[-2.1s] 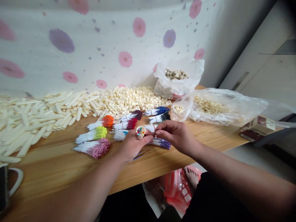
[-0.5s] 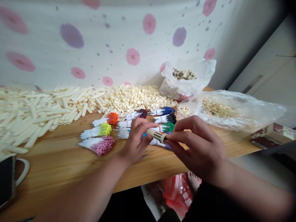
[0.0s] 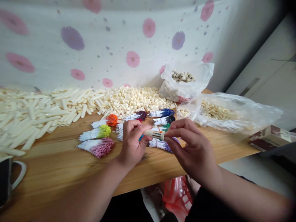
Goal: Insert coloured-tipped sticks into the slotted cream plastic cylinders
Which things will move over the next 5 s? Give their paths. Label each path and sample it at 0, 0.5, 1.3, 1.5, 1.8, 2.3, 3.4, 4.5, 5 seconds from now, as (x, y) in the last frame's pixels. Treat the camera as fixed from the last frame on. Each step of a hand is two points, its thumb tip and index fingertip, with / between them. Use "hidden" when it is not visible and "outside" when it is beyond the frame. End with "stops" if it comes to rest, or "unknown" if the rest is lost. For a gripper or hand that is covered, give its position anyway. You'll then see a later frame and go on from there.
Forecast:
slotted cream plastic cylinder with coloured sticks: (155, 134) (155, 132) (146, 123) (146, 123) (148, 122) (148, 122) (148, 121) (125, 123) (124, 121)
dark blue-tipped stick: hidden hidden hidden hidden hidden (169, 111) (171, 110) (147, 128) (144, 127)
left hand: (152, 137)/(153, 127) (151, 134)/(151, 127) (140, 126)/(144, 123) (140, 126)/(143, 123) (142, 125)/(145, 123) (143, 124)/(145, 124) (144, 124)/(145, 124) (144, 122)/(143, 126) (143, 121)/(140, 125)
right hand: (169, 137)/(165, 139) (172, 130)/(168, 131) (176, 111)/(173, 111) (175, 113)/(173, 113) (172, 113)/(173, 113) (175, 111)/(174, 111) (178, 110)/(175, 111) (153, 140)/(149, 138) (154, 137)/(147, 135)

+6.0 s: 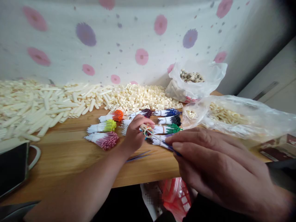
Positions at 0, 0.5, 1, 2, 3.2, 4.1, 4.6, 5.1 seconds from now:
slotted cream plastic cylinder with coloured sticks: (147, 130) (148, 129) (151, 130) (157, 127) (157, 127) (148, 117) (148, 119) (147, 122)
dark blue-tipped stick: (167, 146) (165, 143) (166, 137) (171, 131) (164, 128) hidden hidden hidden
left hand: (152, 126)/(155, 126) (152, 126)/(154, 125) (155, 128)/(154, 123) (152, 129)/(156, 124) (156, 130)/(155, 124) (148, 121)/(148, 123) (149, 122)/(149, 124) unknown
right hand: (176, 159)/(167, 158) (173, 155)/(168, 153) (176, 144)/(169, 144) (181, 136)/(175, 136) (170, 127)/(167, 130) (219, 110)/(217, 111) (212, 116)/(212, 115) (217, 118)/(219, 117)

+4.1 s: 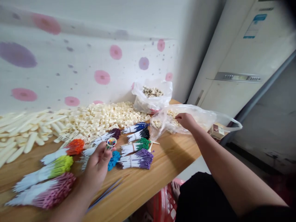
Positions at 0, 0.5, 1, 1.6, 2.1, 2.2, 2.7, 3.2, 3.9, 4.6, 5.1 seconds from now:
slotted cream plastic cylinder with coloured sticks: (111, 143) (112, 144) (111, 149) (108, 156) (102, 155) (100, 155) (109, 160) (117, 165) (121, 162) (118, 163) (118, 165)
cream plastic plug with stem: hidden hidden hidden hidden (118, 151) (117, 150) (120, 154) (125, 159) hidden hidden hidden
right hand: (175, 117)/(175, 118) (173, 123)/(174, 121) (177, 123)/(179, 122) (182, 121)/(183, 121) (126, 158)/(129, 158) (124, 159)/(127, 161) (127, 147)/(126, 147) (125, 156)/(131, 157) (127, 155)/(133, 158) (126, 156)/(132, 158) (127, 158)/(133, 160)

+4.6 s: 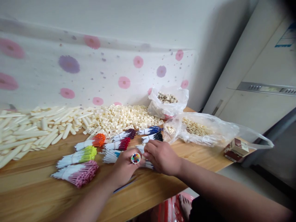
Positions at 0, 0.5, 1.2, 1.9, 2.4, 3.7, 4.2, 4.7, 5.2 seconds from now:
slotted cream plastic cylinder with coloured sticks: (136, 158) (136, 160) (140, 162) (138, 161) (135, 159) (133, 158) (137, 154) stops
cream plastic plug with stem: hidden hidden hidden hidden (144, 159) (141, 150) (148, 158) (142, 160) (144, 153)
left hand: (144, 159)/(139, 165) (144, 159)/(137, 164) (141, 158)/(137, 163) (144, 160)/(138, 166) (145, 161)/(140, 169) (142, 154)/(139, 157) (134, 155)/(139, 156) (136, 156)/(138, 159) (138, 157)/(137, 161)
right hand: (144, 153)/(148, 157) (145, 156)/(149, 159) (146, 151)/(147, 155) (146, 155)/(148, 158) (150, 155)/(149, 159) (147, 149)/(147, 152) (159, 163)/(154, 162) (149, 165)/(145, 163) (147, 151)/(149, 155)

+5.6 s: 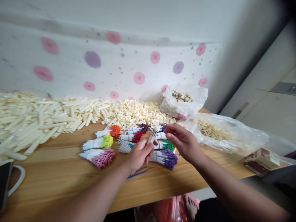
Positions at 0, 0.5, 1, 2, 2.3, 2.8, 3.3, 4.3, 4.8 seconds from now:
slotted cream plastic cylinder with coloured sticks: (151, 139) (154, 138) (155, 141) (159, 144) (185, 114) hidden hidden hidden hidden
cream plastic plug with stem: (156, 129) (158, 130) (160, 132) (165, 138) hidden hidden hidden hidden hidden
left hand: (155, 142)/(157, 146) (155, 145)/(157, 150) (155, 145)/(156, 154) (159, 148)/(160, 156) (150, 138)/(151, 140) (151, 142)/(152, 147) (153, 144)/(154, 150) (90, 127)/(90, 128) (100, 121)/(97, 120)
right hand: (167, 134)/(164, 128) (156, 137)/(158, 131) (166, 136)/(156, 126) (165, 133)/(169, 137) (196, 107)/(193, 111) (187, 99)/(190, 98) (169, 121)/(168, 122) (178, 141)/(174, 138) unknown

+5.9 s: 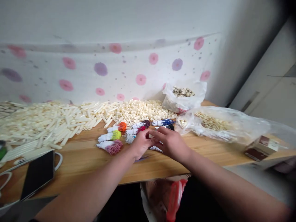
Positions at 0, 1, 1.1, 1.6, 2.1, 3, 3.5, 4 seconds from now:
smooth cream plastic barrel: (149, 135) (153, 142) (151, 142) (159, 147) (156, 148) (157, 149) (157, 149) (159, 147)
short slotted cream plastic sleeve: hidden (162, 139) (159, 139) (168, 145) (165, 146) (165, 148) (165, 148) hidden
left hand: (163, 140)/(158, 137) (157, 143)/(157, 147) (156, 144)/(153, 148) (162, 150)/(164, 153) (161, 150)/(161, 152) (161, 153)/(160, 153) (162, 152)/(161, 153) (160, 149)/(159, 149)
right hand: (153, 142)/(149, 134) (163, 142)/(163, 139) (161, 142)/(161, 140) (168, 131)/(158, 125) (161, 133)/(153, 127) (161, 136)/(154, 124) (164, 131)/(159, 124) (162, 144)/(166, 145)

